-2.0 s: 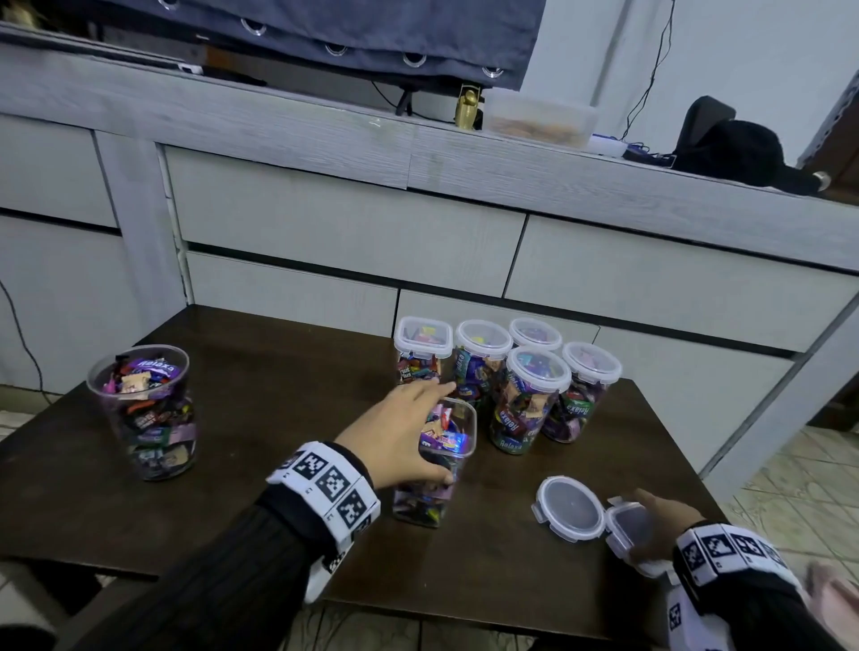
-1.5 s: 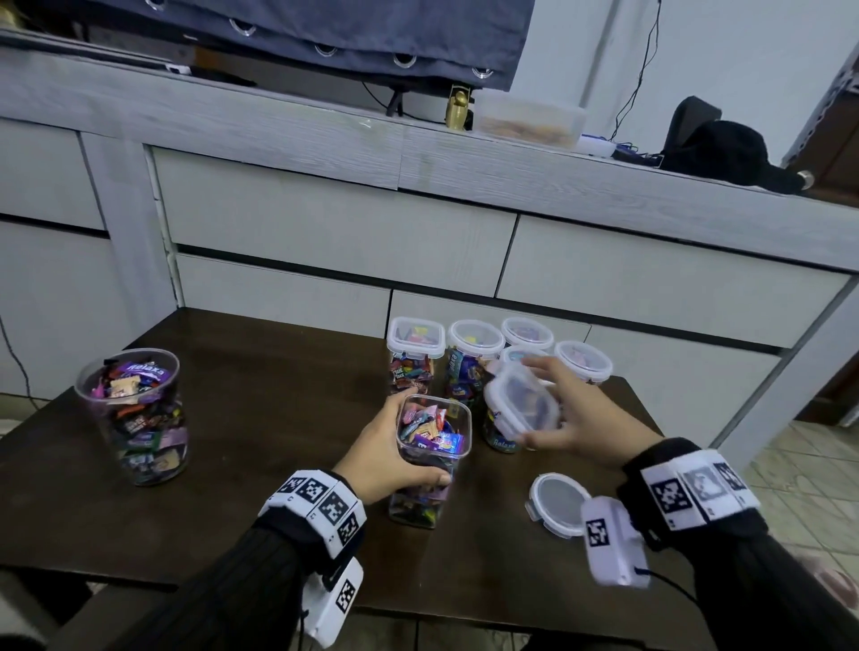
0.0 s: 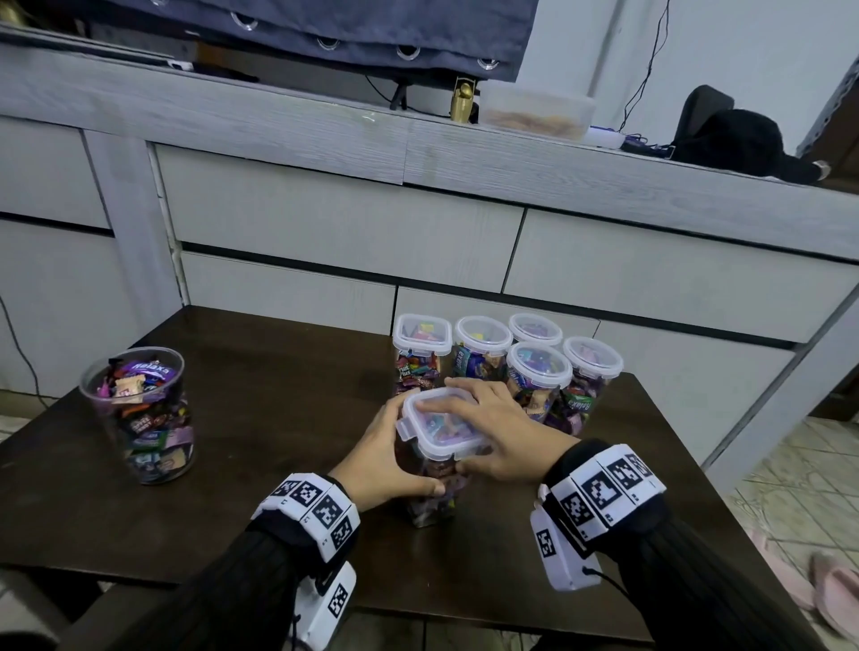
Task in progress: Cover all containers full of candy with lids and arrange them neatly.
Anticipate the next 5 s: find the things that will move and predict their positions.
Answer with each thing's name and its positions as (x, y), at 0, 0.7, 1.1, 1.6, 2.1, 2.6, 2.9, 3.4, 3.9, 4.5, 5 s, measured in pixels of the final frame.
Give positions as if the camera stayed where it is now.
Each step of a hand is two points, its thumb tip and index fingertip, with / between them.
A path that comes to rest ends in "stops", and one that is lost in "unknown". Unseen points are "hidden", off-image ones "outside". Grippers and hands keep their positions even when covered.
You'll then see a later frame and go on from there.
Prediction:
square clear candy container: (436, 470) (448, 474) (448, 468) (455, 479) (452, 474) (449, 466) (460, 474) (464, 415) (475, 389) stops
round clear candy container: (145, 419) (145, 419) (145, 419) (145, 419) (145, 419) (145, 419) (145, 419) (145, 419) (203, 429) (269, 440) (440, 481)
square clip lid: (443, 421) (460, 427) (457, 417) (464, 431) (453, 428) (459, 418) (467, 426) (475, 369) stops
left hand: (445, 488)/(422, 391) (445, 487)/(434, 404) (461, 483)/(426, 408) (464, 491)/(454, 407) (465, 484)/(449, 409) (462, 482)/(452, 392) (464, 506)/(453, 403) (402, 516)/(398, 465) (241, 348)/(187, 306) (306, 413)/(266, 362) (474, 488)/(430, 380)
right hand: (458, 462)/(418, 401) (464, 469)/(442, 412) (472, 453)/(448, 406) (453, 467)/(465, 435) (434, 469)/(431, 412) (450, 451)/(447, 412) (467, 475)/(442, 409) (484, 402)/(456, 360) (516, 417)/(524, 400) (543, 518)/(563, 462) (540, 525)/(557, 466)

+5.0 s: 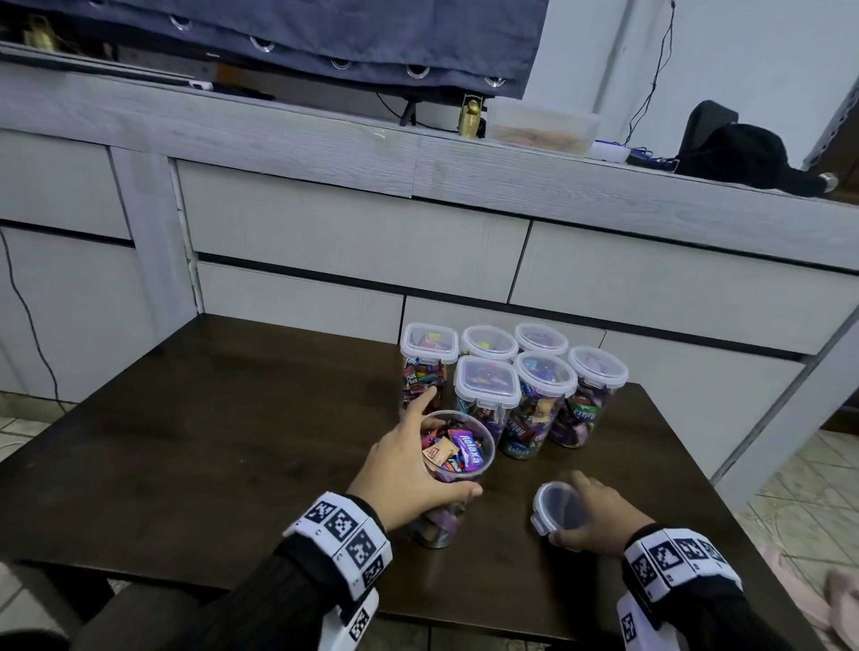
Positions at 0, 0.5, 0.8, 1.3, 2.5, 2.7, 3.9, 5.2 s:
round clear candy container: (446, 483) (449, 482) (444, 483) (443, 480) (449, 484) (450, 490) (443, 485) (421, 477)
round clip lid: (558, 509) (516, 403) (460, 433) (458, 427) (459, 438) (460, 444) (452, 443) (428, 437)
left hand: (479, 493)/(437, 387) (466, 504)/(453, 422) (465, 502)/(448, 414) (468, 503)/(447, 410) (463, 506)/(442, 418) (462, 512)/(457, 415) (466, 499)/(451, 418) (425, 509)/(420, 423)
right hand: (546, 533)/(562, 474) (498, 436)/(511, 365) (457, 463)/(441, 398) (454, 459)/(441, 408) (481, 481)/(450, 449) (483, 475)/(454, 445) (435, 476)/(420, 425) (480, 442)/(480, 413)

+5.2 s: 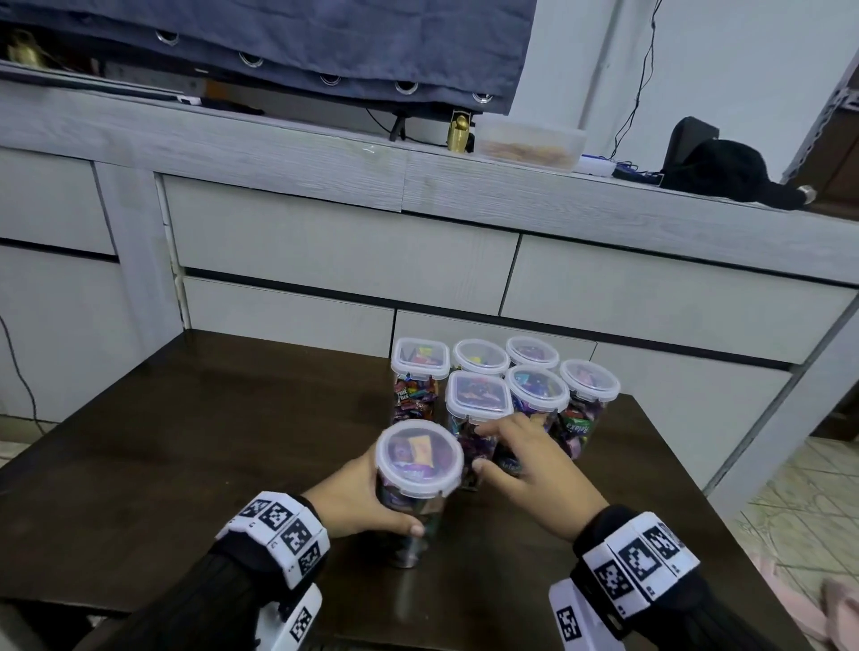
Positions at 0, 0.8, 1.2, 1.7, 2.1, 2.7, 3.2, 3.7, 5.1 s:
square clear candy container: (472, 432) (447, 452) (352, 455) (292, 378) (293, 338) (307, 326) (322, 320) stops
round clear candy container: (412, 499) (362, 470) (302, 440) (255, 379) (264, 337) (279, 323) (273, 317) stops
square clip lid: (479, 393) (456, 403) (364, 406) (304, 344) (303, 306) (314, 293) stops
round clip lid: (419, 456) (368, 420) (305, 388) (255, 336) (264, 298) (280, 288) (274, 285) stops
square lidded candy container: (417, 383) (417, 383) (417, 383) (417, 383) (417, 383) (417, 383) (417, 383) (418, 392) (366, 332)
round lidded candy container: (479, 358) (479, 358) (479, 358) (479, 358) (479, 358) (479, 358) (479, 358) (466, 387) (402, 333)
left hand: (417, 531)/(411, 441) (389, 460)/(398, 398) (288, 432)/(320, 384) (245, 380)/(261, 342) (250, 325)/(264, 301) (265, 307)/(278, 285) (338, 313)/(344, 295) (419, 378)/(443, 349) (365, 318)/(377, 297)
right hand: (472, 462)/(472, 431) (465, 431)/(442, 394) (371, 433)/(348, 397) (312, 364)/(295, 341) (308, 322)/(298, 305) (319, 308)/(312, 289) (361, 325)/(368, 296) (481, 372)/(473, 347) (410, 327)/(404, 302)

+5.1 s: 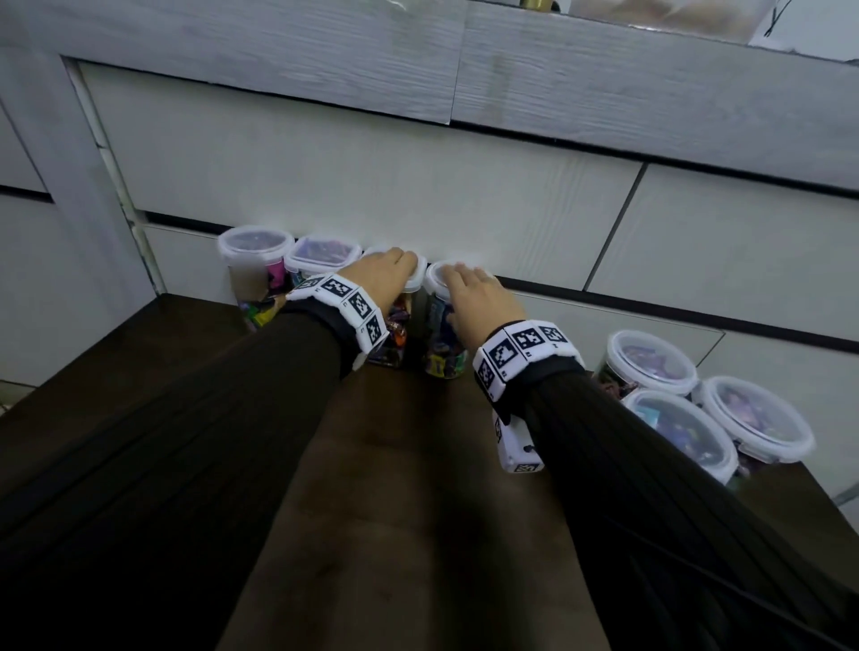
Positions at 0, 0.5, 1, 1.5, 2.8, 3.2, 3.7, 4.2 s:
round lidded candy container: (446, 325) (469, 326) stops
round lidded candy container: (642, 372) (640, 371) (637, 371) (607, 404) (579, 346) (588, 347) stops
round lidded candy container: (674, 440) (674, 440) (634, 475) (532, 424) (532, 332) (523, 338) stops
round lidded candy container: (749, 427) (749, 427) (749, 427) (749, 427) (749, 427) (749, 427) (680, 426) (640, 367)
left hand: (390, 293)/(408, 262) (639, 444)/(602, 391) (629, 469)/(678, 417) (523, 410)/(555, 355) (526, 329)/(544, 286) (505, 497)/(498, 447) (500, 536)/(478, 464) (502, 537)/(476, 465)
right hand: (455, 309)/(447, 270) (602, 326)/(602, 302) (682, 386)/(643, 354) (643, 386)/(617, 360) (602, 338)/(595, 299) (672, 421)/(696, 366) (710, 449)/(706, 379) (674, 355)/(666, 319)

